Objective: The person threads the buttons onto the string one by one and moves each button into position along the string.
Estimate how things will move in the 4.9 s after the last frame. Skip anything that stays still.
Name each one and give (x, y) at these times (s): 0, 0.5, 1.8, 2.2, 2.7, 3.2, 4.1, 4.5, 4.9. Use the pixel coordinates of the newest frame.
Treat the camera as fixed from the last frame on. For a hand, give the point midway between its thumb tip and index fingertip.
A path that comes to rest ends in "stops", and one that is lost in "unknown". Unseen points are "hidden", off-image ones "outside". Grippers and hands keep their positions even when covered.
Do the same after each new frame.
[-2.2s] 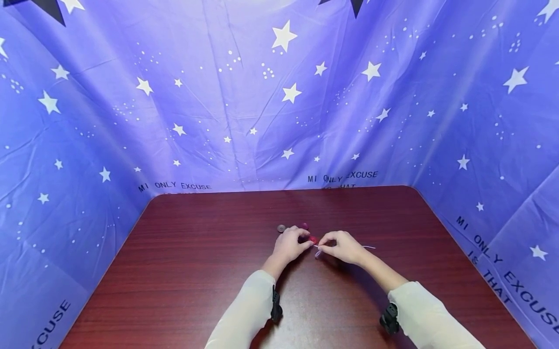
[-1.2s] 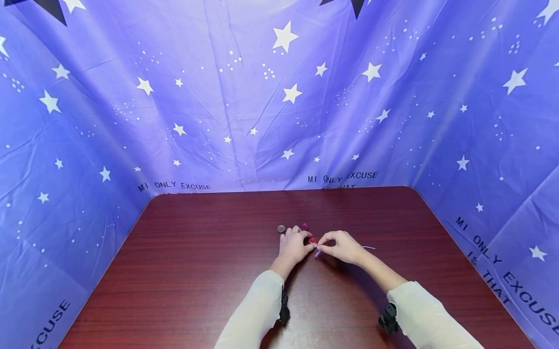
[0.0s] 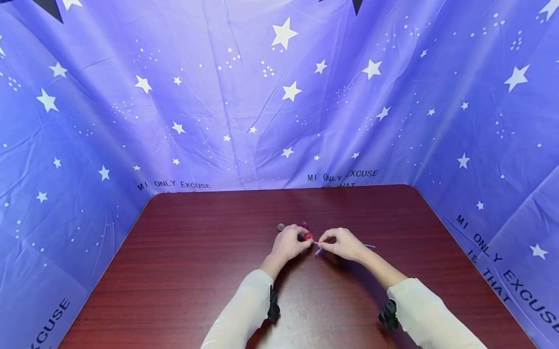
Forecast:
red button: (308, 237) (305, 237) (297, 236) (295, 236) (295, 237) (295, 236) stops
thin lilac string: (320, 249) (319, 249) (316, 249) (315, 249) (313, 249) (311, 246) (364, 246) stops
left hand: (314, 239) (311, 240) (302, 239) stops
right hand: (323, 247) (322, 246) (318, 245) (316, 245) (313, 244) stops

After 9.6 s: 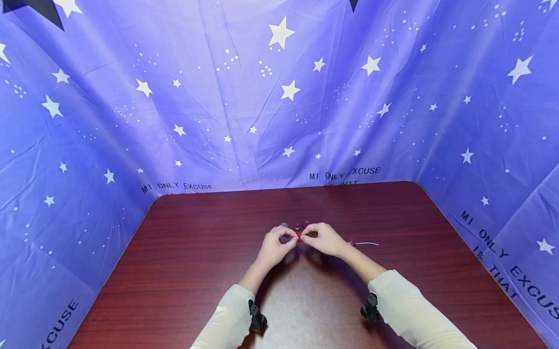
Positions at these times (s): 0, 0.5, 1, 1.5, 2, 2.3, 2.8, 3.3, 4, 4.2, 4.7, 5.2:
thin lilac string: (363, 243) (363, 243) (363, 243) (363, 243) (363, 244) (363, 244) (293, 239) stops
left hand: (300, 239) (299, 239) (297, 239) (297, 239) (296, 241) (294, 241) (292, 242) (290, 243) (289, 245) (287, 245) (285, 246) (279, 245)

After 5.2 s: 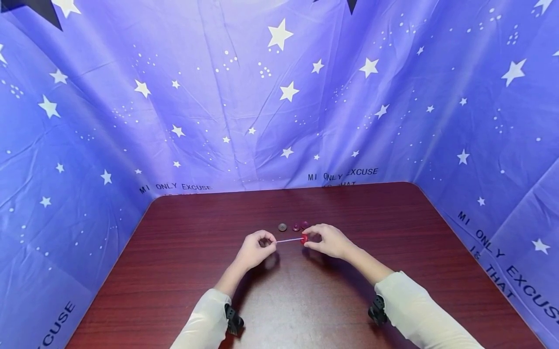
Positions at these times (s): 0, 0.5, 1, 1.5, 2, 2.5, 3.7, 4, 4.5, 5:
red button: (304, 239) (305, 240) (306, 241) (308, 243) (308, 244) (307, 245) (306, 246) (307, 246) (307, 247) (303, 251)
left hand: (278, 246) (272, 247) (268, 248) (267, 250) (267, 250) (268, 251) (268, 249) stops

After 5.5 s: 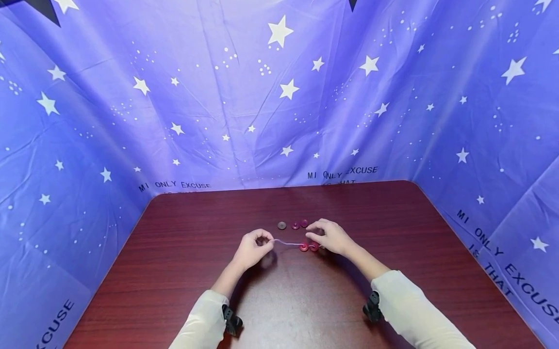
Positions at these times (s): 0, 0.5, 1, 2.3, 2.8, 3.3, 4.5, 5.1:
thin lilac string: (287, 243) (291, 244) (287, 241) (290, 241) (290, 243) (291, 243) (298, 250) (298, 251)
left hand: (276, 244) (282, 244) (287, 244) (292, 245) (291, 245) (292, 246) (285, 227) (287, 226)
right hand: (311, 234) (300, 235) (291, 241) (294, 244) (294, 246) (297, 246) (304, 252) (304, 252)

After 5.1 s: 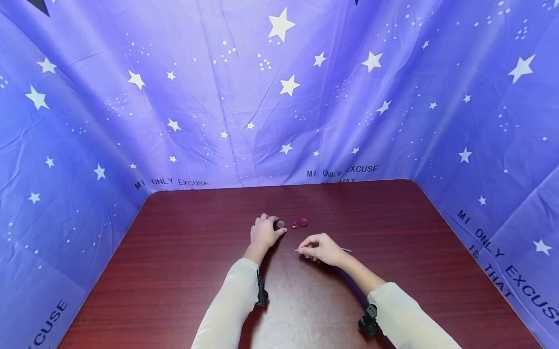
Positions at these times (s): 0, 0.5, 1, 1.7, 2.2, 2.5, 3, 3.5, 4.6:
thin lilac string: (298, 251) (298, 251) (298, 249) (297, 249) (298, 246) (297, 245) (297, 243) (298, 239) (291, 240)
grey-brown button: (280, 224) (281, 225) (280, 226) (283, 223) (282, 225) (281, 227) (278, 229) (278, 233) (286, 239)
left hand: (286, 225) (287, 226) (285, 229) (287, 224) (286, 227) (285, 230) (283, 232) (284, 236) (290, 242)
right hand: (304, 253) (303, 253) (303, 251) (303, 251) (303, 249) (304, 248) (303, 246) (303, 241) (297, 242)

